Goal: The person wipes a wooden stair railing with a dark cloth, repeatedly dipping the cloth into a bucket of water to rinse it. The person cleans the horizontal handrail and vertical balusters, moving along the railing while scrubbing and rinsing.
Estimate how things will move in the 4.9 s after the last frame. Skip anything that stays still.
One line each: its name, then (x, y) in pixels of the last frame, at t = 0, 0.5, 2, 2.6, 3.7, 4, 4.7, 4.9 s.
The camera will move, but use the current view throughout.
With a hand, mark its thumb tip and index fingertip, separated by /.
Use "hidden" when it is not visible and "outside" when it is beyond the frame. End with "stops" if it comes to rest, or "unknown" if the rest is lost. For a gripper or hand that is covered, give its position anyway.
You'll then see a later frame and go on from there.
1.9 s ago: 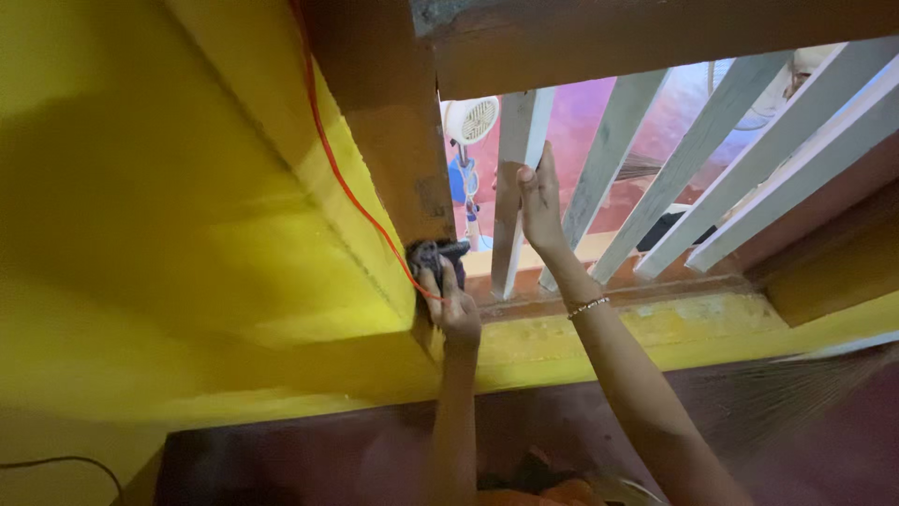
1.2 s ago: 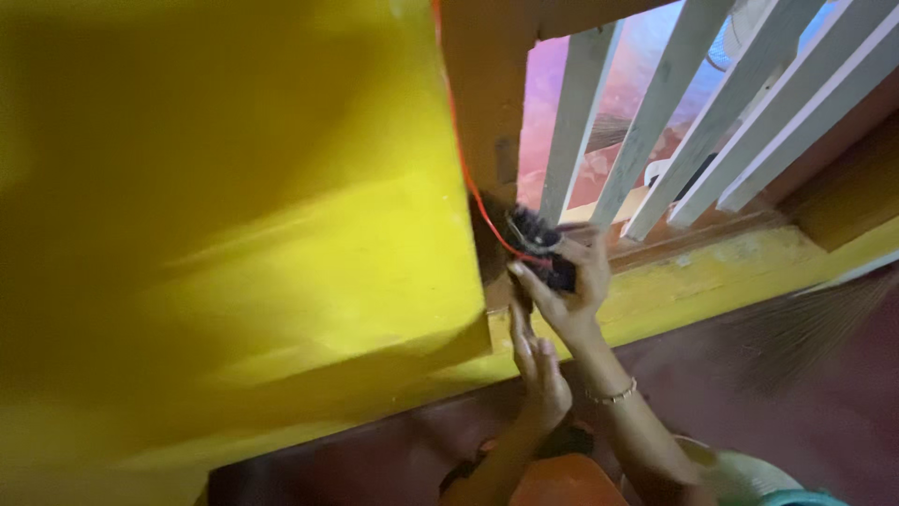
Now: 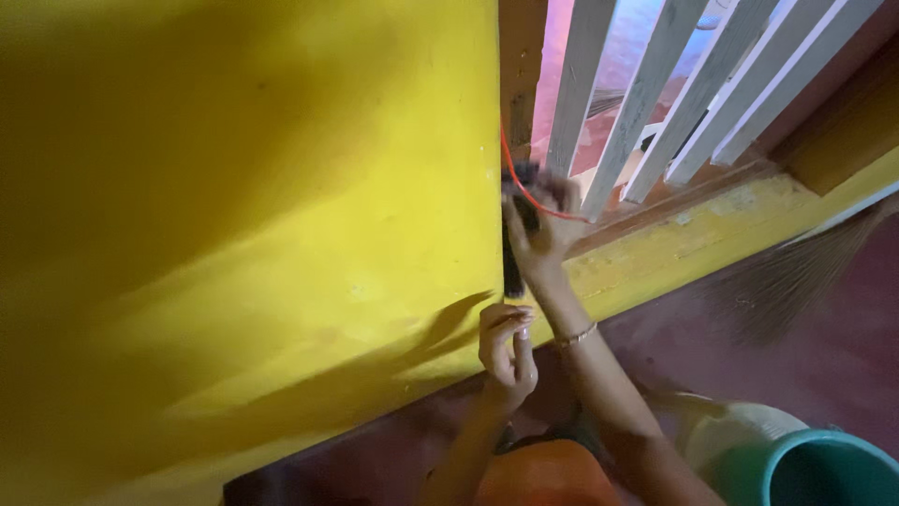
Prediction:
dark cloth: (521, 197) (535, 161) (529, 250) (544, 262) (528, 286) (522, 285) (592, 238) (542, 263)
left hand: (521, 323)/(523, 318) (524, 318)/(524, 314) (552, 327)/(552, 323) (544, 320)/(543, 316) (565, 324)/(567, 319) (557, 318)/(559, 313) (573, 317)/(575, 311) (589, 307)/(593, 303)
right hand: (511, 209)/(525, 201) (527, 187)/(540, 186) (539, 243)/(545, 248) (551, 237)/(559, 244) (520, 278)/(538, 274) (525, 272)/(533, 266) (544, 246)/(549, 219) (535, 262)/(536, 244)

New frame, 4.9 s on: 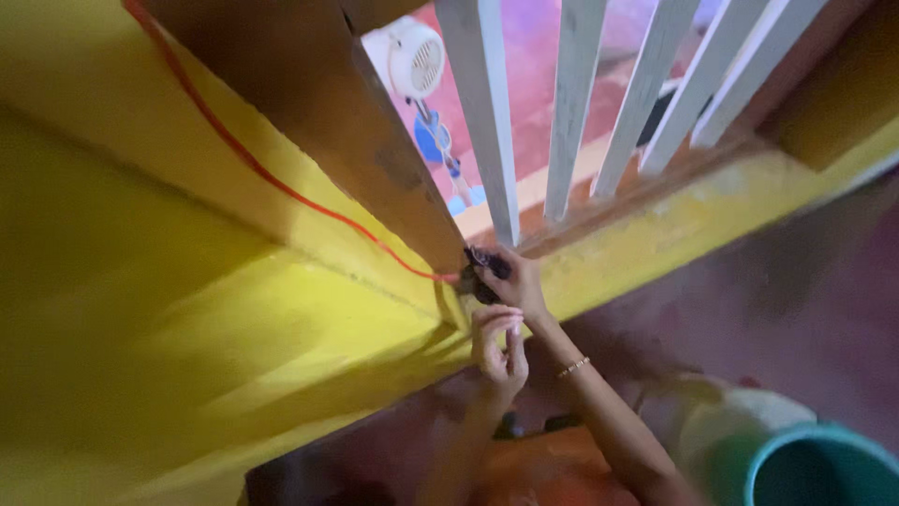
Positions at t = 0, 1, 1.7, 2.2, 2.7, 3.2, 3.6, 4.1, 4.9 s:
dark cloth: (486, 271) (430, 136) (424, 148) (427, 146) (450, 143) (454, 172) (482, 209) (485, 243) (469, 194)
left hand: (514, 325)/(514, 322) (500, 240)/(497, 235) (483, 202)/(436, 176) (500, 214)/(448, 197) (499, 213)/(449, 188) (503, 253)/(457, 228) (500, 285)/(458, 282) (518, 284)/(482, 260) (543, 316)/(511, 291)
right hand: (478, 272)/(479, 252) (434, 159)/(430, 130) (425, 96)/(414, 61) (417, 92)/(399, 82) (448, 158)/(435, 124) (459, 190)/(450, 161) (476, 218)/(479, 196) (488, 242)/(492, 222) (479, 196)/(468, 175)

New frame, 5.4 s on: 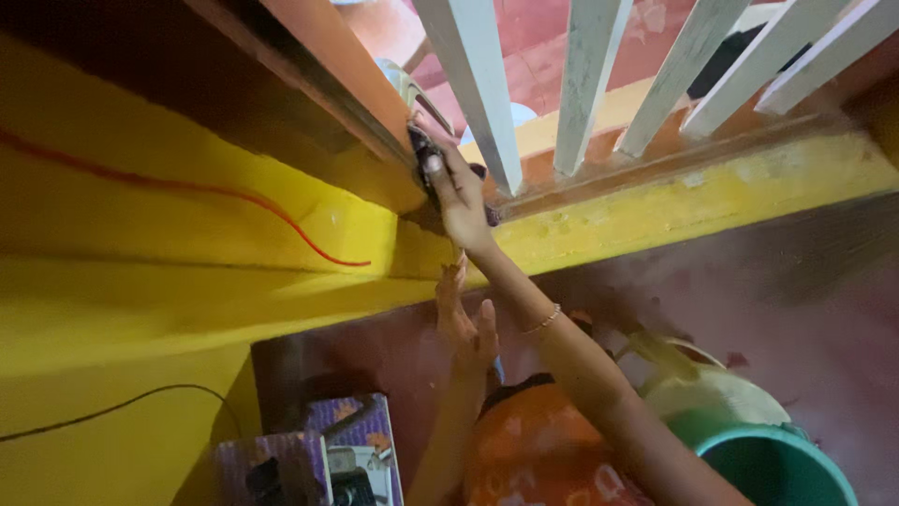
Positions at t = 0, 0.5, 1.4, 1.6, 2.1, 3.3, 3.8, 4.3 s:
dark cloth: (433, 166) (466, 200) (735, 244) outside outside outside outside outside
left hand: (485, 299)/(458, 264) (480, 313)/(457, 284) (733, 302)/(723, 255) (786, 250)/(796, 212) outside outside outside outside
right hand: (444, 173)/(437, 148) (462, 186)/(460, 163) (747, 229)/(773, 220) outside outside outside outside outside

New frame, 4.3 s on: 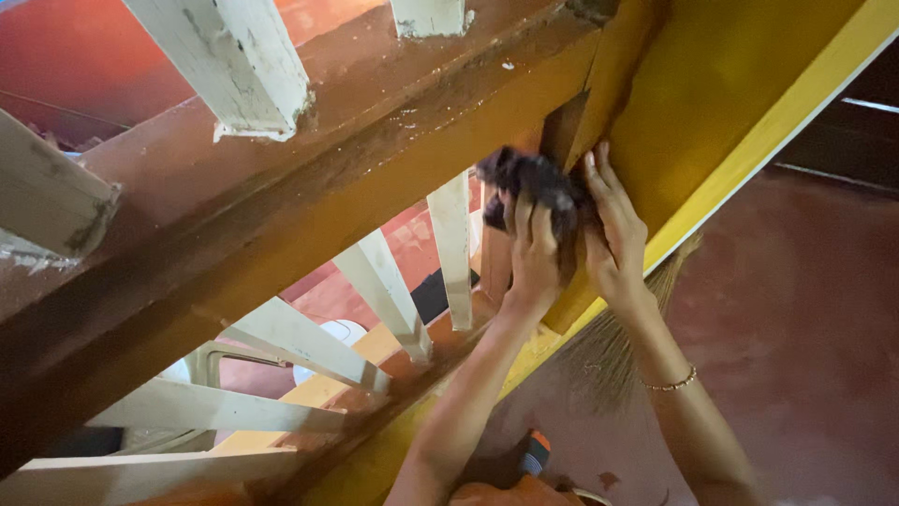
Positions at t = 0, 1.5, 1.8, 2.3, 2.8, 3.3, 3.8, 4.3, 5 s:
dark cloth: (530, 187) (503, 292) (506, 297) (493, 277) (489, 286) (499, 298) (514, 339) (527, 294) (513, 298)
left hand: (575, 219)/(550, 184) (534, 305)/(518, 290) (527, 300)/(512, 294) (501, 290)/(485, 267) (493, 288)/(477, 262) (516, 304)/(506, 292) (507, 339)/(505, 322) (472, 363)/(472, 343) (428, 424)/(433, 407)
right hand: (595, 216)/(592, 160) (579, 191)/(600, 143) (567, 198)/(596, 146) (560, 198)/(592, 150) (559, 204)/(594, 152) (549, 206)/(594, 151) (537, 334)/(539, 295) (506, 313)/(515, 295) (515, 318)/(504, 304)

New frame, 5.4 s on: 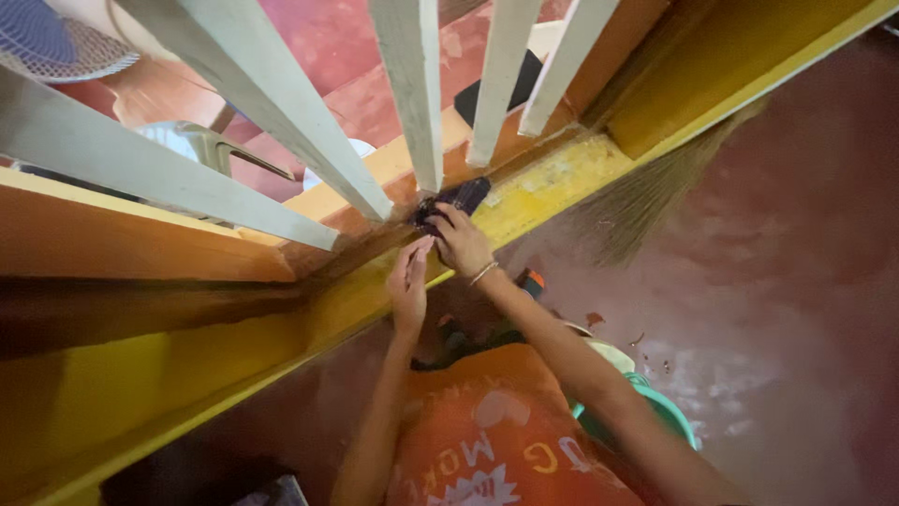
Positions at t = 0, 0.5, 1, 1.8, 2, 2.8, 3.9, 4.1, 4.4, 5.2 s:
dark cloth: (454, 201) (562, 136) (527, 178) (478, 194) (400, 234) (521, 154) (390, 206) (303, 256) (341, 247) (303, 263)
left hand: (421, 253)/(429, 241) (426, 249)/(435, 238) (407, 257)/(416, 245) (376, 268)/(383, 256) (363, 266)/(368, 254) (355, 288)/(362, 276) (290, 327)/(297, 311) (275, 337)/(285, 319) (270, 332)/(278, 315) (296, 285)/(275, 270)
right hand: (445, 236)/(438, 217) (558, 158)/(559, 142) (542, 172)/(552, 154) (473, 194)/(492, 194) (397, 244)/(422, 231) (511, 165)/(531, 145) (396, 221)/(381, 215) (313, 271)/(288, 264) (359, 249)/(331, 250) (324, 271)/(314, 252)

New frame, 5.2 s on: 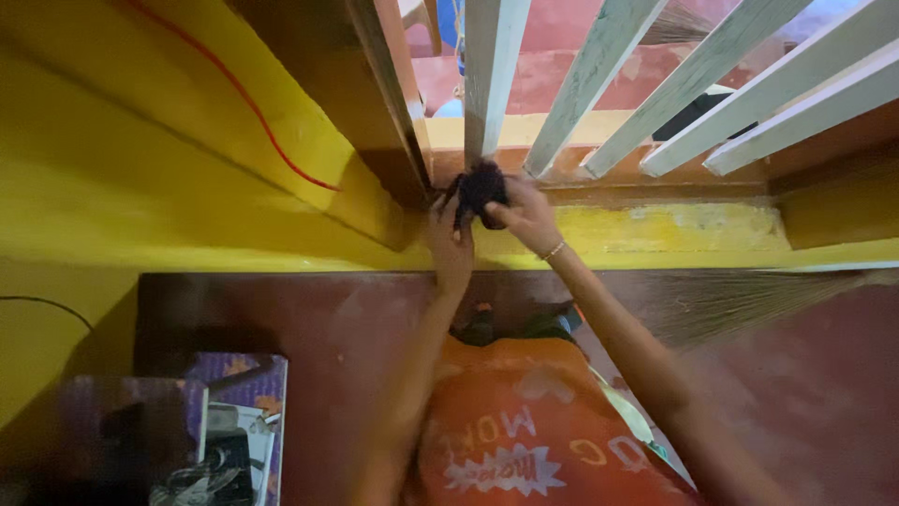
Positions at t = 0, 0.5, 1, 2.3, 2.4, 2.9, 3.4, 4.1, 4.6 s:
dark cloth: (480, 191) (452, 162) (460, 184) (548, 226) (562, 230) (519, 176) (520, 194) (510, 186) (520, 179)
left hand: (466, 207)/(455, 184) (469, 173)/(454, 148) (467, 189)/(458, 155) (519, 215)/(523, 205) (491, 209)/(496, 201) (454, 231)/(461, 224) (452, 234)/(459, 230) (481, 224)/(486, 220) (487, 217)/(495, 211)
right hand: (491, 209)/(492, 188) (572, 241)/(575, 209) (580, 244)/(578, 220) (557, 240)/(565, 226) (565, 223)/(577, 219) (478, 195)/(491, 180) (492, 211)/(497, 192) (474, 213)/(515, 166) (478, 200)/(514, 165)

